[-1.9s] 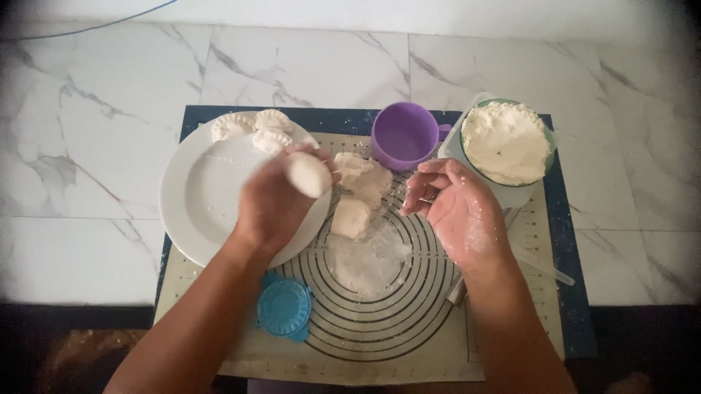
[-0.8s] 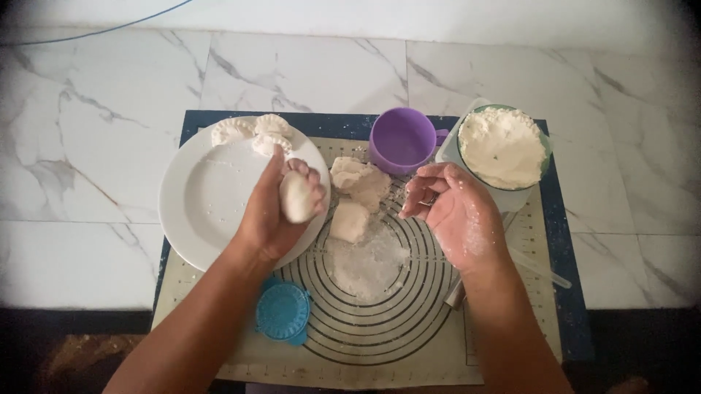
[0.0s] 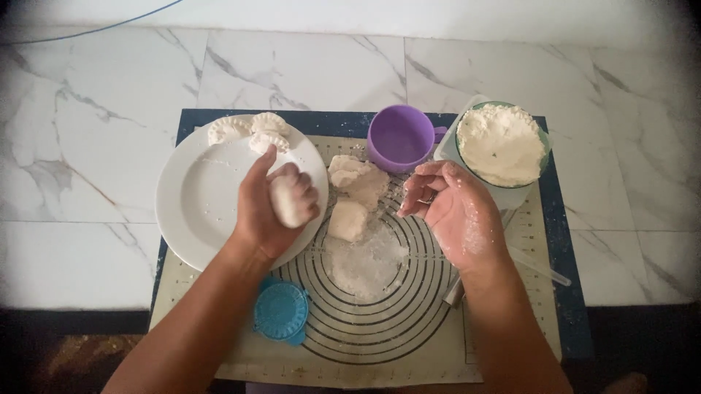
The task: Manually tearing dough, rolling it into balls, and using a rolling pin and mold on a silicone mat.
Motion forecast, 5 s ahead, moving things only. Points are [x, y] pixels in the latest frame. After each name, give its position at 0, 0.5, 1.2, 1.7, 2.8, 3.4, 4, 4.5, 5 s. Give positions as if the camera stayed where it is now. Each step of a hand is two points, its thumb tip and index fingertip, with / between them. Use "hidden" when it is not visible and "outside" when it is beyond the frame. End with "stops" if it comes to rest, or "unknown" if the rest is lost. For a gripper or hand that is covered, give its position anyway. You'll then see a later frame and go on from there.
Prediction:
smooth white dough ball / disc: [287, 201] [329, 183] [370, 211] [375, 219] [457, 218] [452, 214] [410, 183] [410, 186] [405, 189]
left hand: [267, 145]/[288, 178] [318, 177]/[328, 154] [369, 227]/[364, 196] [367, 233]/[369, 206] [351, 228]/[368, 203] [352, 210]/[362, 188] [352, 203]/[359, 188] [357, 210]/[361, 190] [359, 213]/[361, 184]
right hand: [452, 165]/[423, 167] [413, 190]/[402, 180] [367, 234]/[371, 194] [369, 236]/[370, 208] [478, 165]/[471, 205] [495, 158]/[456, 201] [418, 190]/[417, 149] [416, 190]/[414, 153] [416, 182]/[412, 156]

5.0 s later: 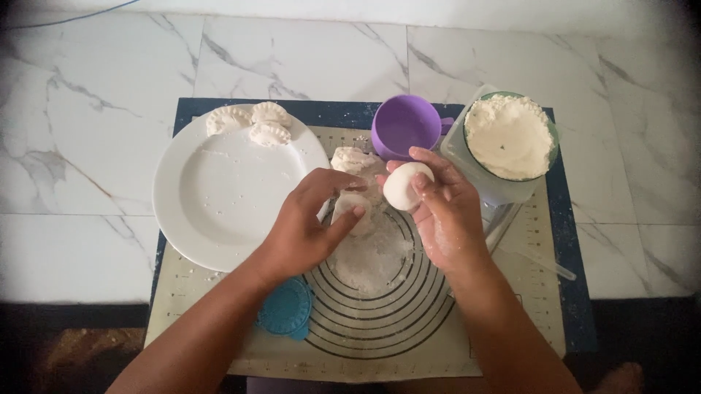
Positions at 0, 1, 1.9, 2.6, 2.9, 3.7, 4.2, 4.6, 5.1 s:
smooth white dough ball / disc: [406, 185] [366, 205] [371, 202] [375, 205] [376, 204] [373, 205] [371, 206] [368, 212] [373, 215]
left hand: [359, 210]/[361, 180] [366, 224]/[356, 186] [370, 228]/[357, 182] [372, 229]/[362, 180] [368, 225]/[357, 173] [367, 214]/[371, 184] [367, 216]/[366, 187] [369, 216]/[367, 176] [372, 227]/[367, 197]
right hand: [418, 178]/[413, 151] [365, 218]/[371, 195] [370, 205]/[372, 185] [385, 203]/[379, 194] [385, 207]/[379, 190] [381, 214]/[383, 183] [383, 212]/[383, 195] [384, 215]/[382, 193] [386, 217]/[386, 207]

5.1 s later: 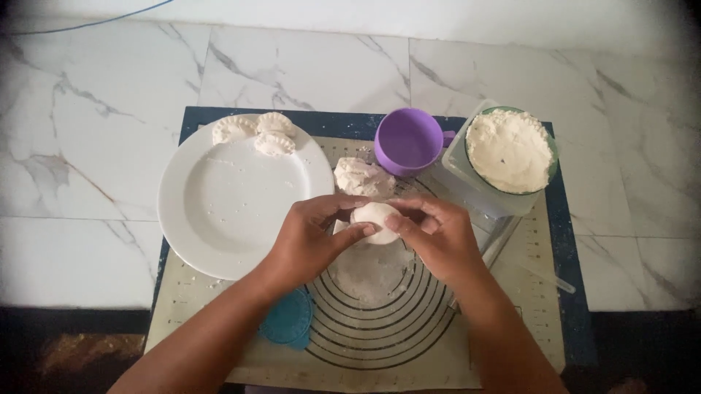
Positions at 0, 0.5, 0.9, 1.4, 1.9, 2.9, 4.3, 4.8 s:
left hand: [377, 233]/[371, 203] [373, 227]/[365, 195] [371, 218]/[368, 196] [366, 218]/[371, 203] [376, 224]/[373, 194] [374, 222]/[375, 190] [374, 229]/[371, 198] [372, 228]/[370, 199]
right hand: [390, 224]/[389, 213] [390, 219]/[391, 206] [387, 215]/[389, 191] [380, 220]/[377, 210] [394, 207]/[386, 193] [392, 208]/[383, 206] [388, 212]/[382, 204] [380, 212]/[377, 213]

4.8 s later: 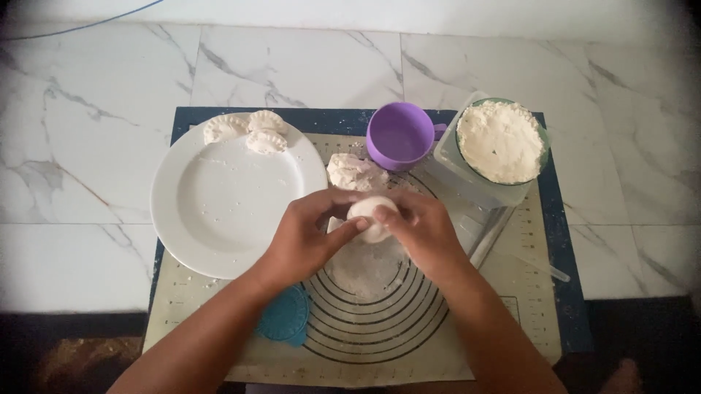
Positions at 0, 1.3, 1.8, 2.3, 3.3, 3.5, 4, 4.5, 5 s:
smooth white dough ball / disc: [372, 217] [376, 214] [383, 199] [394, 205] [395, 206] [400, 207] [397, 202] [389, 194] [396, 198]
left hand: [364, 226]/[362, 197] [368, 229]/[367, 192] [337, 199]/[339, 165] [334, 198]/[338, 171] [338, 199]/[344, 178] stops
right hand: [372, 209]/[370, 210] [386, 202]/[380, 206] [387, 201]/[390, 179] [387, 209]/[391, 184] [412, 189]/[401, 188] [406, 193]/[400, 191] [386, 208]/[397, 187] [392, 208]/[393, 184] [412, 194]/[404, 180]

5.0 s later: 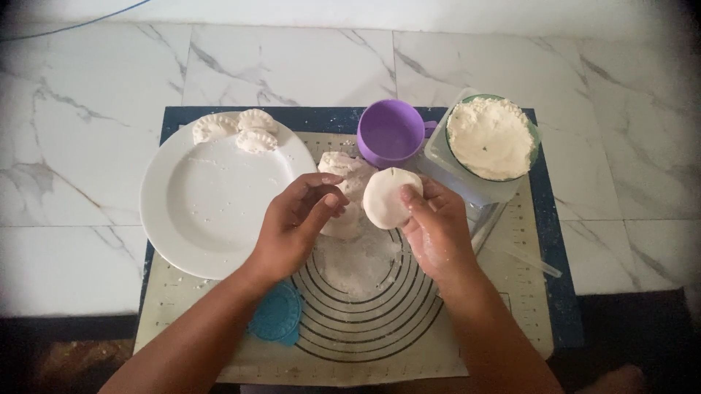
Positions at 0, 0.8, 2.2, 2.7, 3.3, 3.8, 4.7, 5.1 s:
smooth white dough ball / disc: [391, 198] [392, 202] [389, 270] stops
metal rolling pin: [479, 243] [479, 243] [479, 243] [512, 225] [454, 224] [406, 240] [413, 252] [412, 259]
left hand: [334, 200]/[340, 183] [335, 200]/[343, 184] [327, 187]/[336, 175] [331, 191]/[338, 176] [335, 230]/[339, 196] [347, 252]/[371, 230] [378, 285]/[394, 234] [375, 300]/[395, 249]
right hand: [406, 194]/[399, 179] [379, 218]/[394, 172] [456, 240]/[478, 221] [492, 253]/[526, 234] [491, 286]/[491, 252] [445, 255]/[444, 233] [437, 254]/[436, 226] [432, 266]/[426, 234]

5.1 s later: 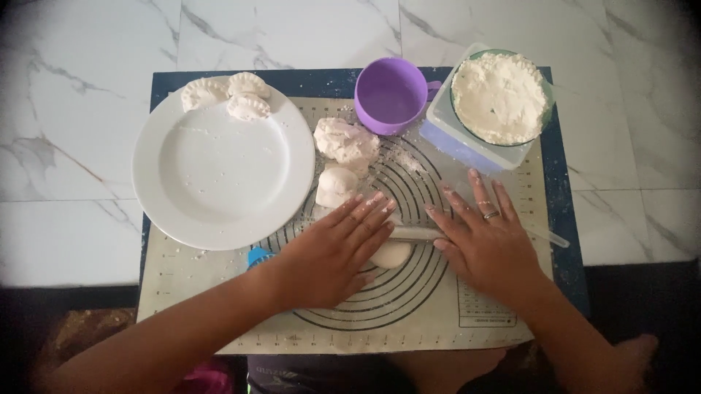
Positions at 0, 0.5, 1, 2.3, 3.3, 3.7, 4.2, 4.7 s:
metal rolling pin: [414, 234] [414, 249] [423, 257] [455, 215] [463, 223] [473, 220] [433, 215] [453, 230]
left hand: [372, 276]/[395, 223] [371, 305]/[387, 249] [369, 335]/[388, 269] [394, 198]/[392, 192] [343, 179]/[355, 168] [360, 193]/[373, 151] [423, 207]/[416, 186] [385, 227]/[344, 224]
right hand: [434, 241]/[429, 207] [440, 261]/[430, 229] [444, 273]/[430, 249] [462, 226]/[455, 213] [498, 246]/[500, 220] [516, 246]/[520, 219] [464, 247]/[474, 218] [495, 251]/[491, 236]

